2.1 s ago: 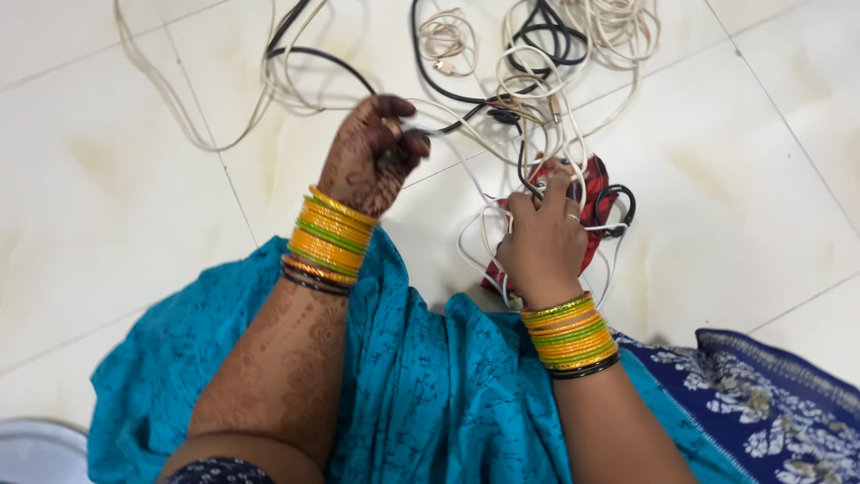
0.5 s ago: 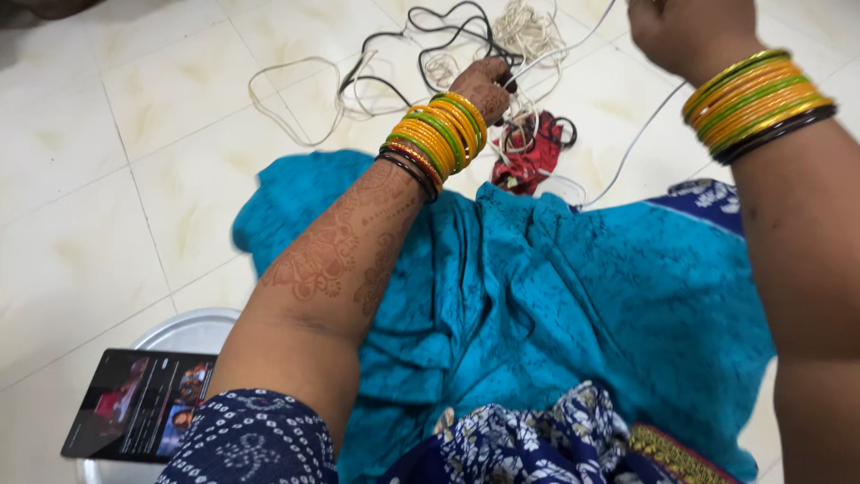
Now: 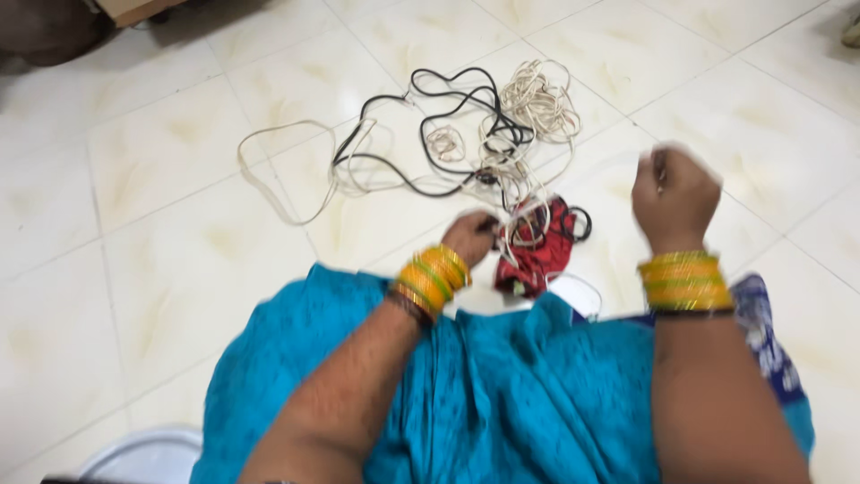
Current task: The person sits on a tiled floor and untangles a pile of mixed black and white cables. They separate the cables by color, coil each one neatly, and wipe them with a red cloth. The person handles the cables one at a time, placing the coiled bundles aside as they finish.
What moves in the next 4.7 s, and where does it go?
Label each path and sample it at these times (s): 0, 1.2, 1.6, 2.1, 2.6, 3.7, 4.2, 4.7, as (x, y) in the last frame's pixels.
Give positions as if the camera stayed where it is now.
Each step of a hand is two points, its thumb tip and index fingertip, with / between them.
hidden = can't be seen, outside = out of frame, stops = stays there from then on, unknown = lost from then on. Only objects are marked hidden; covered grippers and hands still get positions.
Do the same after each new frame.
white USB cable with green plugs: (578, 282) (615, 177) (631, 212) (592, 148) (564, 166) (580, 152) (579, 192) (582, 198)
left hand: (496, 233)/(501, 227) (422, 174)/(424, 182) (416, 181)/(420, 181) (488, 247)/(498, 235) (460, 210)/(462, 191) (488, 211)/(501, 204) (449, 176)/(451, 170) (477, 224)/(484, 219)
right hand: (645, 161)/(649, 159) (728, 202)/(733, 189) (702, 240)/(730, 210) (508, 223)/(496, 203) (550, 219)/(544, 214) (507, 198)/(499, 193) (485, 237)/(484, 240) (498, 200)/(501, 205)

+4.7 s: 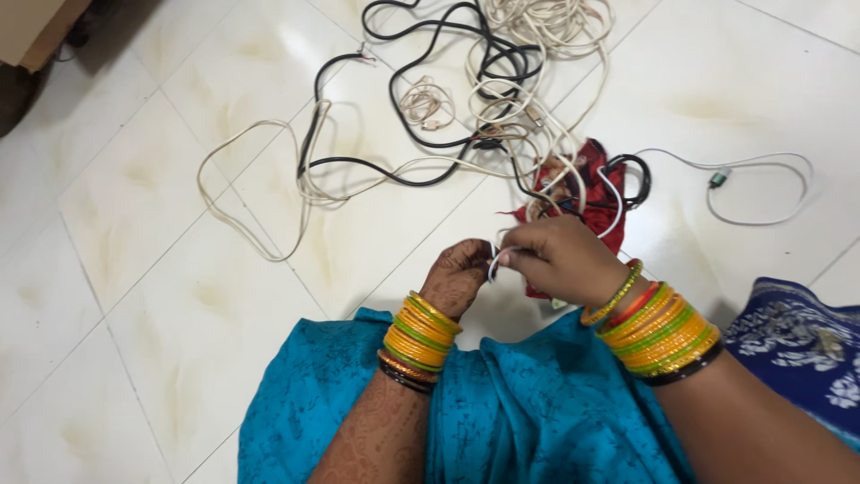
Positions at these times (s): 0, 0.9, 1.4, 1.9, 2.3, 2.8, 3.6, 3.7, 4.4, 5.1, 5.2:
white USB cable with green plugs: (615, 208) (482, 235) (500, 236) (522, 269) (488, 248) (489, 227) (465, 238) (459, 239) (528, 257) (481, 250) (517, 258)
left hand: (488, 265)/(495, 255) (422, 214)/(438, 204) (502, 244)/(499, 246) (509, 252)/(529, 259) (456, 246)/(469, 246) (510, 248)/(506, 235) (427, 233)/(447, 230) (426, 233)/(447, 228) (448, 237)/(541, 259) (521, 264)/(500, 252) (529, 259)/(524, 263)
right hand: (504, 259)/(509, 259) (509, 267)/(514, 262) (519, 276)/(532, 273) (532, 254)/(532, 248) (532, 265)/(528, 270) (551, 275)/(555, 268) (524, 274)/(539, 273) (526, 288)/(534, 282) (557, 234)/(550, 219) (527, 290)/(542, 285) (541, 262)/(551, 261)

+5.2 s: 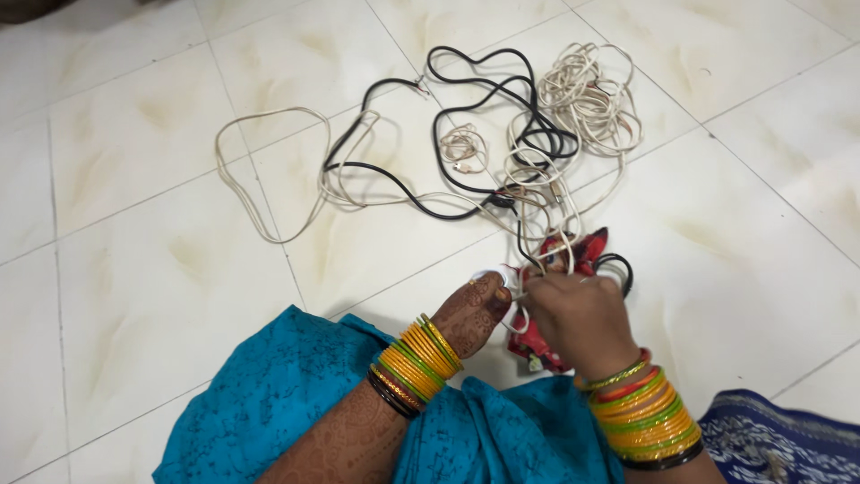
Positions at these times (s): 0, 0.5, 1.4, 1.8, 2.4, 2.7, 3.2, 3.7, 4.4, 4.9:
white USB cable with green plugs: (504, 289) (504, 286) (514, 271) (522, 328) (516, 287) (509, 283) (522, 316) (526, 302) (519, 278) (517, 299)
left hand: (514, 294)/(502, 300) (424, 246)/(505, 269) (507, 283)/(515, 284) (515, 305)/(544, 302) (512, 275)/(515, 275) (508, 266)/(521, 264) (527, 316)/(540, 301) (510, 292)/(518, 282) (501, 271)/(514, 249) (497, 284)/(514, 283)
right hand: (527, 298)/(536, 299) (531, 284)/(524, 269) (514, 308)/(520, 300) (545, 312)/(535, 294) (535, 279)/(532, 277) (544, 267)/(532, 264) (569, 263)/(559, 267) (542, 268)/(534, 272) (524, 306)/(506, 291) (529, 317)/(519, 299)

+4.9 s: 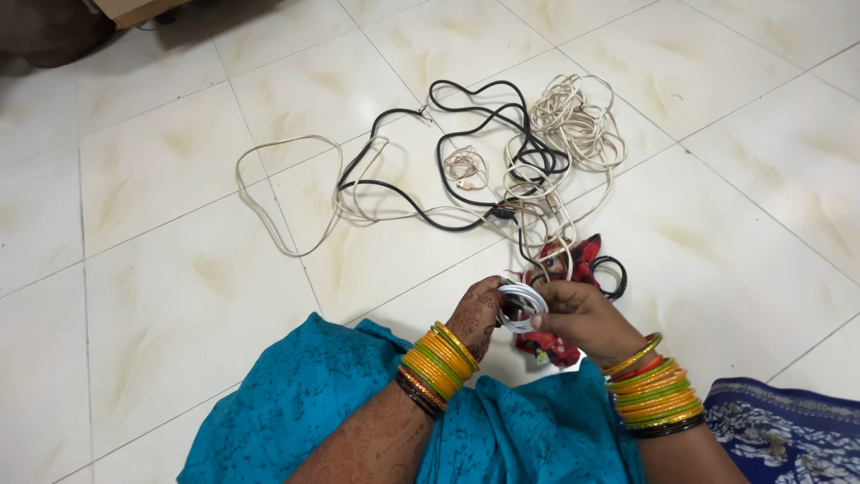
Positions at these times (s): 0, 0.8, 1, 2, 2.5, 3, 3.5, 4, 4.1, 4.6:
white USB cable with green plugs: (521, 305) (516, 285) (521, 280) (534, 311) (534, 309) (538, 303) (526, 313) (525, 303) stops
left hand: (502, 294)/(518, 293) (508, 267)/(503, 265) (513, 263)/(506, 247) (511, 283)/(518, 281) (514, 276)/(521, 277) (525, 308)/(518, 299) (517, 311)/(520, 301) (507, 292)/(516, 291) (509, 290)/(521, 292) (511, 293)/(508, 279)
right hand: (533, 320)/(523, 304) (523, 285)/(521, 265) (521, 282)/(524, 259) (529, 311)/(537, 269) (525, 330)/(518, 295) (528, 323)/(525, 298) (523, 326)/(531, 313) (529, 300)/(533, 278) stops

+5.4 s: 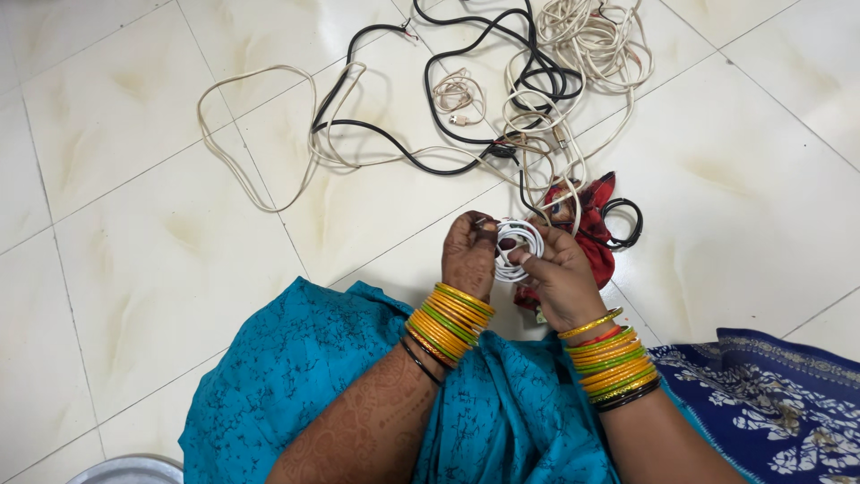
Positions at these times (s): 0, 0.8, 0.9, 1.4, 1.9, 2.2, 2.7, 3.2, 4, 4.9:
white USB cable with green plugs: (516, 250) (509, 247) (509, 248) (513, 251) (514, 258) (515, 261) (520, 267) (517, 255) (520, 259) (515, 268)
left hand: (493, 224)/(496, 223) (482, 225)/(484, 225) (486, 225)/(489, 231) (495, 218)/(499, 233) (508, 234)/(507, 240) (512, 237)/(515, 239) (516, 242)/(519, 243) (508, 224)/(506, 234) (513, 231)/(516, 233) (510, 232)/(514, 249)
right hand: (524, 257)/(525, 229) (506, 263)/(508, 256) (504, 267)/(505, 255) (542, 241)/(531, 233) (538, 254)/(522, 246) (538, 250)/(527, 241) (536, 246)/(529, 233) (518, 261)/(526, 232) (519, 264)/(522, 257) (514, 267)/(507, 249)

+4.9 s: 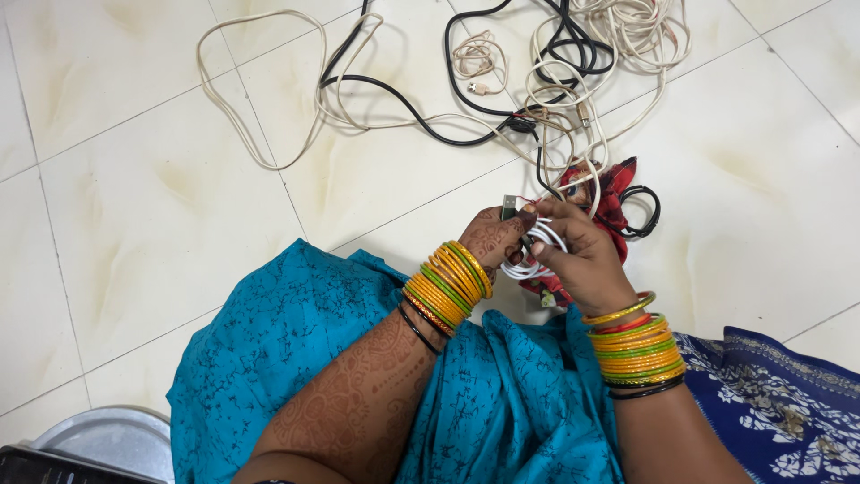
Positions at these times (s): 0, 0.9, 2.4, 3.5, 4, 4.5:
white USB cable with green plugs: (533, 249) (515, 217) (539, 230) (538, 214) (539, 223) (542, 231)
left hand: (531, 209)/(533, 227) (485, 181)/(495, 199) (526, 212)/(536, 212) (515, 190)/(534, 204) (499, 184)/(550, 206) (510, 189)/(517, 206)
right hand: (533, 248)/(528, 228) (540, 242)/(551, 232) (564, 243)/(573, 194) (585, 211)/(581, 209) (565, 224)/(553, 214) (563, 229)/(568, 212)

